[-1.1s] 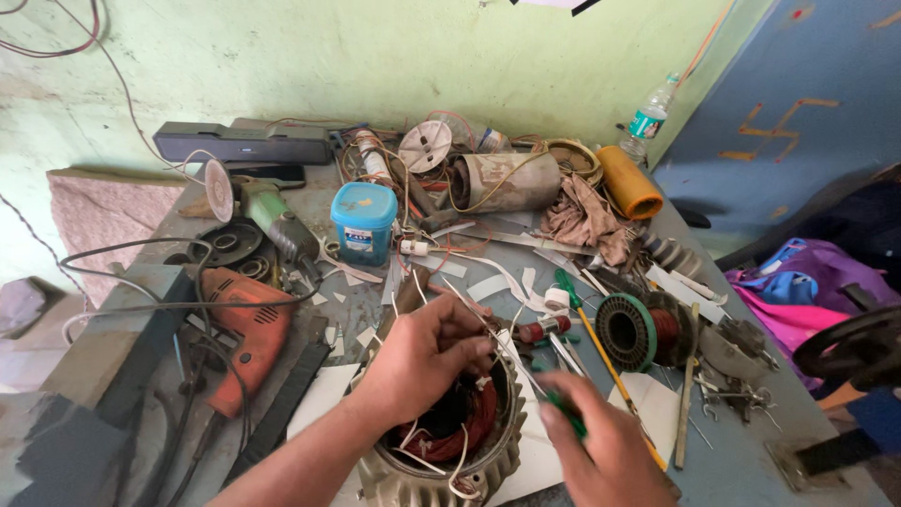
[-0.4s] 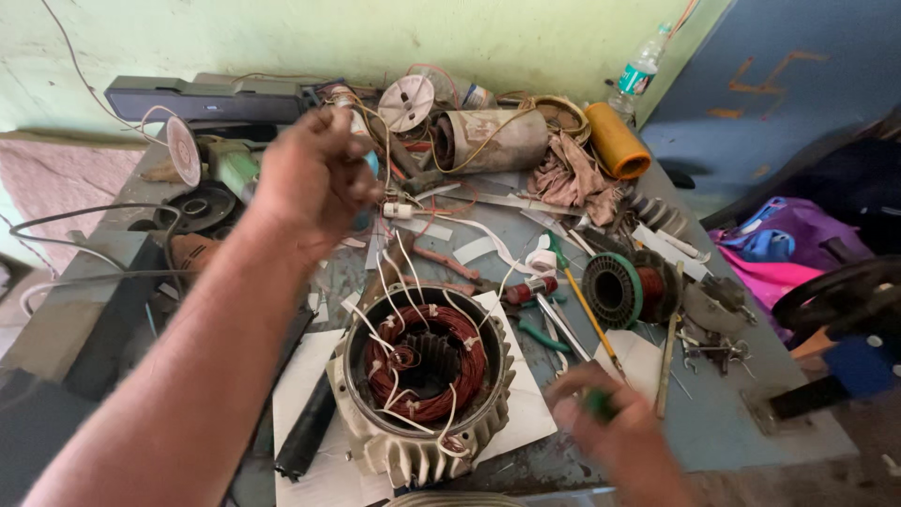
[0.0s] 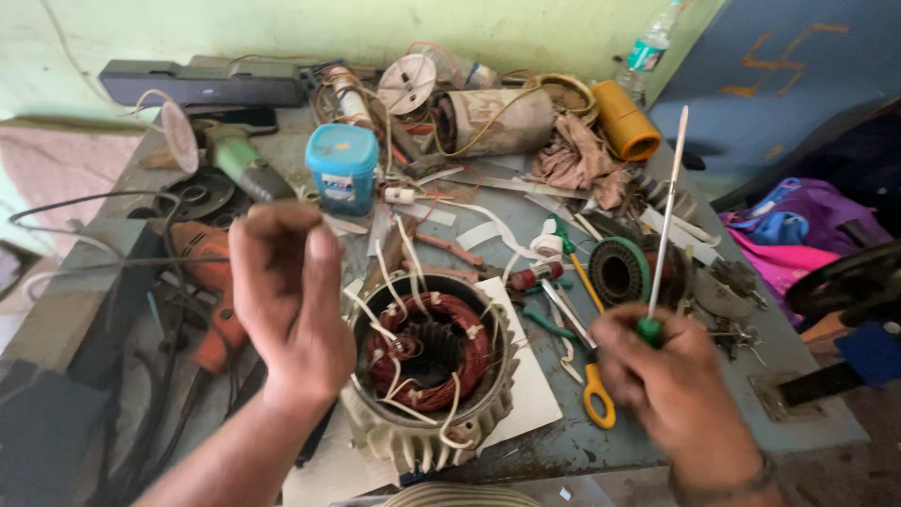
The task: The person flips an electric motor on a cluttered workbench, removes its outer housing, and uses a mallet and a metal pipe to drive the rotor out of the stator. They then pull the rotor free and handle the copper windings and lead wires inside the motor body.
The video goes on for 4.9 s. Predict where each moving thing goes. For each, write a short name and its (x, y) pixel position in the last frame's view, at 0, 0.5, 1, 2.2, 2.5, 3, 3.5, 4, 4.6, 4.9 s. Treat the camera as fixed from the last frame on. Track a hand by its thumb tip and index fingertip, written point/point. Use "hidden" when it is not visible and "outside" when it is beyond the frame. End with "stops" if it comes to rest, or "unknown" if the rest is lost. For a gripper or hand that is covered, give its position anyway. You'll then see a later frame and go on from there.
green-handled screwdriver: (662, 253) (579, 413) (504, 370) (435, 327) (298, 322) (483, 214) (507, 366) (518, 433) (533, 439) (527, 438)
left hand: (334, 241)/(321, 227) (393, 375)/(383, 333) (378, 377)/(385, 331) (366, 350)/(365, 337) (357, 353)/(361, 349) (346, 412)/(323, 389) (415, 328)/(424, 313) (431, 348)/(442, 325) (444, 356)/(443, 340) (446, 354)/(446, 340)
right hand: (613, 337)/(606, 336) (547, 416)/(542, 390) (541, 386)/(553, 378) (447, 344)/(443, 325) (367, 363)/(353, 332) (450, 247)/(445, 236) (547, 431)/(535, 421) (547, 486)/(539, 493) stops

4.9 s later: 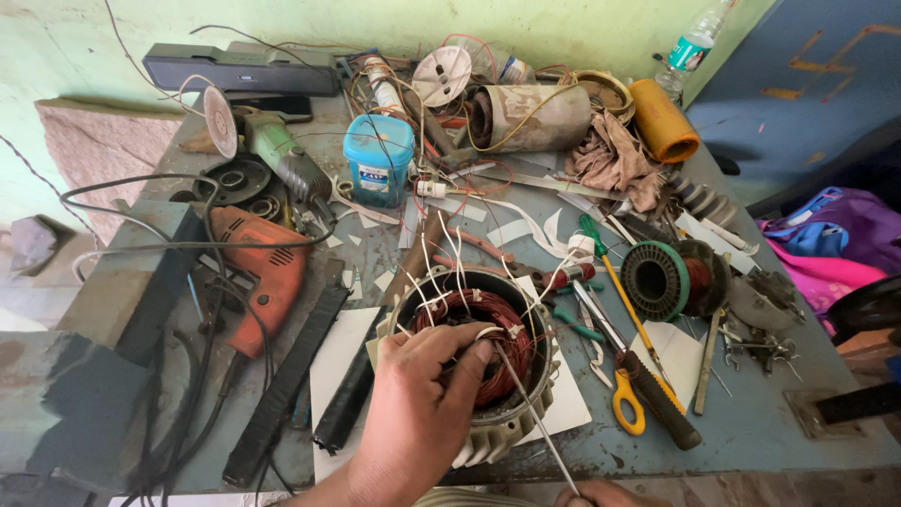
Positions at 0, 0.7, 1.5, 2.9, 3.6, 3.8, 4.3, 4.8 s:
thin copper wire with pink sleeve: hidden hidden hidden (539, 358) (572, 331) (600, 342) (640, 360) (639, 426)
left hand: (486, 351)/(486, 337) (493, 363)/(491, 350) (505, 355)/(488, 366) (513, 427)/(515, 366) (598, 353)/(598, 334) (608, 363)/(612, 343) (646, 381)/(670, 347) (578, 423)/(605, 339)
right hand: (568, 489)/(562, 493) (566, 488)/(563, 489) (716, 273)/(694, 270) (761, 218)/(689, 181) (666, 351)/(633, 360) (649, 372)/(624, 375) (621, 456)/(634, 440) (705, 462)/(681, 451)

